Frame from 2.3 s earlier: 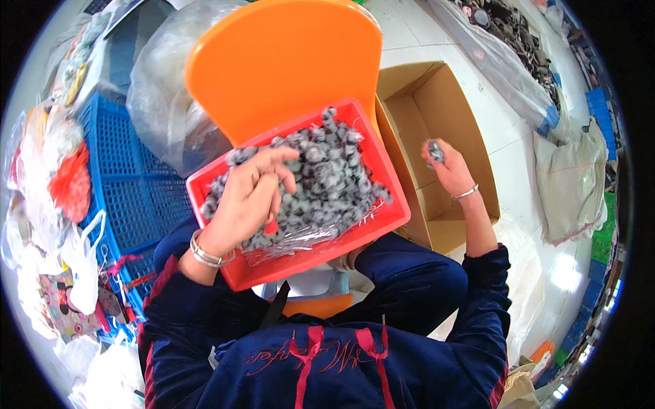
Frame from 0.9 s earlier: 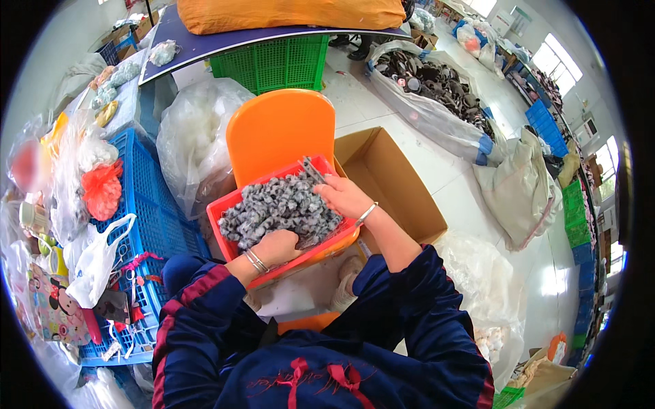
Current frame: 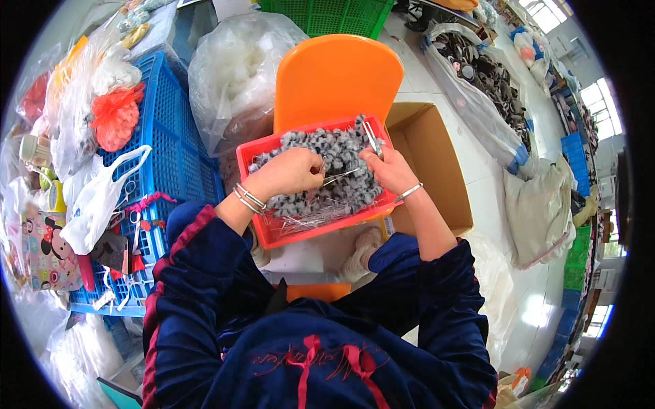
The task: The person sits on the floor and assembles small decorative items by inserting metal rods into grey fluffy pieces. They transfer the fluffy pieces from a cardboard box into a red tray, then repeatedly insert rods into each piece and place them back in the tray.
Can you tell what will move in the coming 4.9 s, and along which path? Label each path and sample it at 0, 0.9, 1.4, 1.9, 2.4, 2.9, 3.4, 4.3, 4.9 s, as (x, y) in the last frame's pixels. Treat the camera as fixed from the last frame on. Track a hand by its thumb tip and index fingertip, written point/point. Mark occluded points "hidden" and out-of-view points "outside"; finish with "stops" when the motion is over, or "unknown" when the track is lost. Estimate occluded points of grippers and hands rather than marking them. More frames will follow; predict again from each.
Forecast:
metal tweezers: (372, 138) (364, 152) (376, 159) (380, 152) (404, 139) (402, 136) (400, 142) (398, 137) (387, 160)
thin metal rod: (342, 175) (334, 172) (337, 149) (351, 147) (382, 128) (386, 124) (382, 127) (382, 124) (357, 143)
grey striped fluffy piece: hidden hidden hidden hidden (330, 159) (346, 149) (345, 152) (328, 128) (304, 122)
left hand: (318, 180)/(315, 180) (317, 165)/(308, 174) (344, 145)/(343, 168) (338, 145)/(320, 161) (335, 162)/(322, 166) (330, 156)/(325, 162) (326, 157)/(320, 163) (359, 146)/(362, 141) (332, 131)/(341, 128)
right hand: (365, 155)/(363, 161) (353, 164)/(348, 172) (353, 167)/(349, 171) (364, 163)/(362, 168) (384, 150)/(382, 154) (370, 147)/(367, 137) (364, 153)/(364, 146) (368, 150)/(362, 145) (372, 161)/(365, 168)

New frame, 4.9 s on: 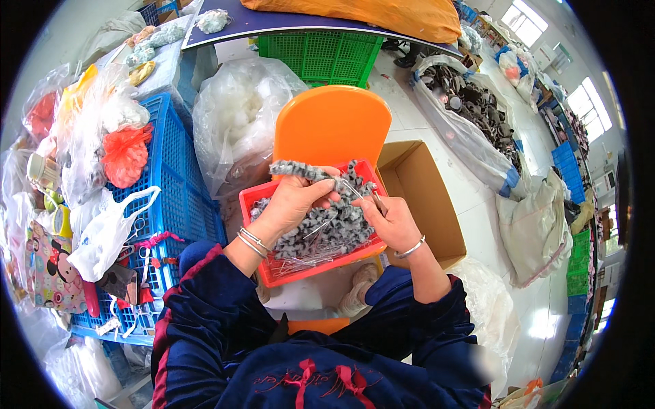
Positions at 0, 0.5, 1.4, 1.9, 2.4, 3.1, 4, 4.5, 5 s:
metal tweezers: (379, 202) (380, 202) (372, 204) (377, 205) (380, 201) (385, 183) (378, 184) (386, 179) (381, 188)
grey striped fluffy piece: (303, 171) (302, 171) (305, 188) (307, 169) (311, 171) (304, 166) (321, 173) (351, 206) (350, 210)
left hand: (328, 179)/(336, 175) (329, 179)/(335, 177) (338, 189)/(340, 188) (337, 187)/(339, 190) (340, 188)/(339, 193) (336, 180)/(337, 188) (352, 194)/(347, 211) (369, 249)/(351, 257) (369, 253)/(350, 259)
right hand: (365, 204)/(359, 210) (362, 206)/(363, 208) (365, 209)/(372, 215) (359, 210)/(360, 218) (361, 209)/(363, 216) (362, 198)/(361, 205) (356, 203)/(356, 207) (359, 195)/(359, 198) (361, 200)/(362, 202)

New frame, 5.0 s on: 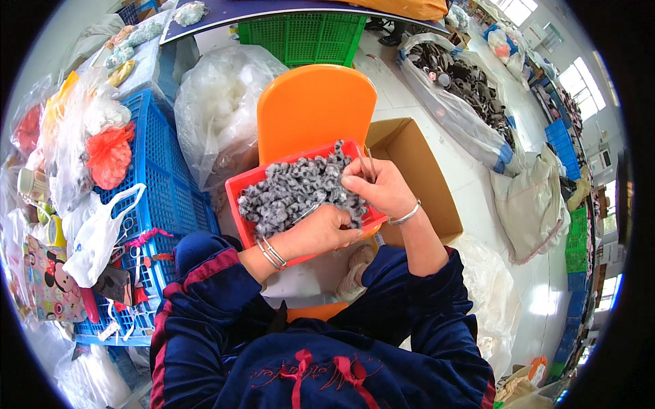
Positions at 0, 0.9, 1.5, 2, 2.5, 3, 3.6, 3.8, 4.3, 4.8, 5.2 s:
metal tweezers: (367, 167) (369, 160) (366, 162) (373, 159) (352, 178) (349, 175) (332, 166) (333, 165) (325, 169) (359, 157) (361, 160)
grey striped fluffy piece: (337, 191) (308, 164) (300, 162) (301, 164) (328, 187) (333, 193) (334, 174) (333, 173) (323, 180) (333, 170) (335, 173)
left hand: (360, 234)/(340, 242) (338, 178)/(341, 184) (338, 174)/(338, 180) (334, 173)/(338, 175) (296, 154)/(295, 127) (329, 197)/(329, 196) (326, 174)/(327, 174) (325, 173)/(326, 174) (321, 176)/(321, 187) (321, 171)/(326, 178) (336, 183)/(342, 160)
right hand: (347, 180)/(349, 182) (353, 173)/(350, 182) (346, 178)/(344, 178) (344, 176)/(344, 178) (347, 193)/(353, 193) (340, 191)/(344, 192) (343, 180)/(342, 185) (343, 179)/(344, 184) (334, 181)/(341, 180) (351, 166)/(349, 174) (348, 169)/(346, 183)

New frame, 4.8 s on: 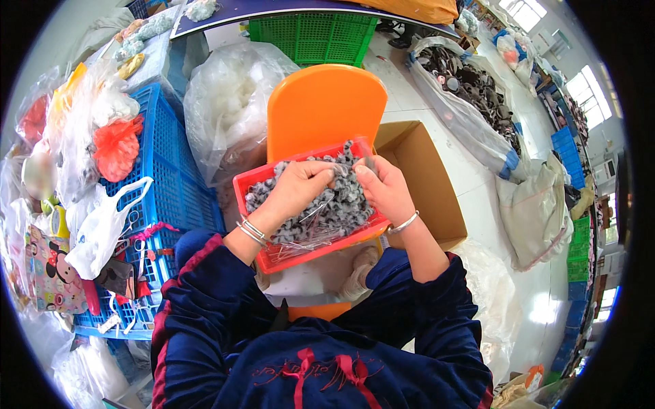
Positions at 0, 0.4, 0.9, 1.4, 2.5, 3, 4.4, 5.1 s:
metal tweezers: (368, 158) (371, 161) (373, 157) (368, 163) (389, 152) (401, 150) hidden hidden
grey striped fluffy piece: (342, 171) (344, 173) (343, 179) (341, 177) (356, 176) (366, 173) (396, 168) (396, 168)
thin metal rod: hidden hidden hidden hidden hidden hidden (335, 232) (332, 188)
left hand: (331, 171)/(335, 179) (345, 183)/(351, 161) (348, 182)/(351, 155) (342, 187)/(343, 156) (345, 184)/(344, 203) (355, 178)/(351, 198) (316, 194)/(311, 195) (333, 183)/(327, 193)
right hand: (361, 167)/(358, 175) (358, 170)/(355, 184) (355, 174)/(355, 183) (352, 175)/(351, 184) (369, 167)/(370, 173) (379, 165)/(380, 172) (345, 234)/(348, 225) (338, 195)/(336, 196)

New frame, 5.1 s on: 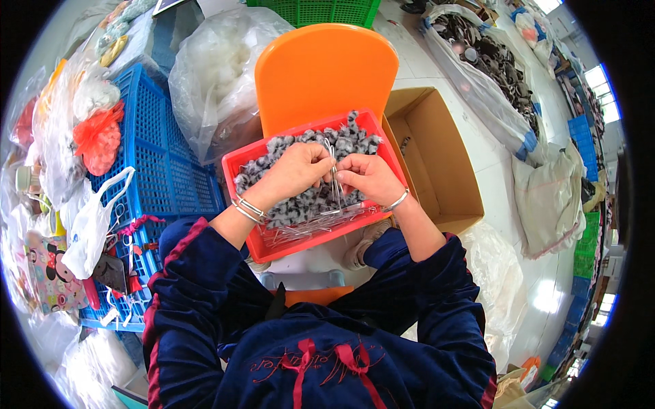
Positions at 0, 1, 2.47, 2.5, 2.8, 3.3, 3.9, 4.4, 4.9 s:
thin metal rod: (333, 167) (355, 166) (344, 152) (344, 152) (343, 152) (342, 157) (359, 142) (363, 141) (361, 147)
grey striped fluffy piece: hidden (341, 169) (296, 134) (296, 135) (296, 134) (299, 139) (302, 139) (309, 150) (304, 142)
left hand: (333, 162)/(326, 173) (328, 183)/(324, 182) (325, 145)/(326, 141) (325, 147)/(326, 142) (325, 144)/(329, 145) (329, 149)/(333, 150) (330, 153)/(338, 146) (341, 164)/(348, 155) (333, 148)/(333, 153)
right hand: (339, 175)/(337, 175) (351, 170)/(354, 160) (352, 162)/(347, 166) (352, 162)/(347, 166) (352, 163)/(348, 166) (352, 166)/(348, 172) (358, 156)/(350, 164) (354, 159)/(357, 170) (363, 154)/(360, 157)

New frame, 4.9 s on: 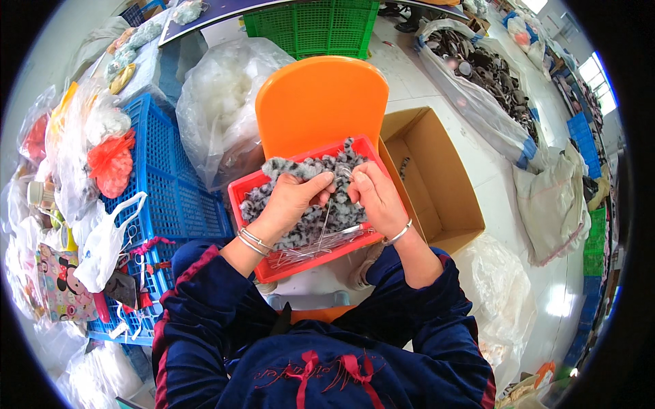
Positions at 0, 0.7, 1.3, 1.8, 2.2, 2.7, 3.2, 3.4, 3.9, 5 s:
thin metal rod: (354, 172) (331, 170) (341, 204) (337, 186) (340, 188) (337, 177) hidden hidden hidden hidden
grey striped fluffy piece: (302, 170) (292, 173) (305, 195) (292, 167) (302, 173) (299, 174) (335, 189) (337, 197) (338, 195) (339, 179)
left hand: (328, 174)/(329, 179) (325, 174)/(327, 175) (333, 206)/(332, 208) (323, 177)/(324, 182) (336, 184)/(331, 201) (338, 182)/(341, 188) (316, 189)/(318, 171) (328, 204)/(328, 194) (332, 200)/(332, 198) (333, 180)/(335, 181)
right hand: (356, 179)/(354, 181) (350, 186)/(354, 186) (350, 207)/(354, 210) (351, 190)/(350, 198) (344, 190)/(342, 198) (347, 183)/(345, 191) (354, 198)/(356, 202) (350, 196)/(351, 201) (346, 197)/(347, 200) (350, 169)/(343, 174)

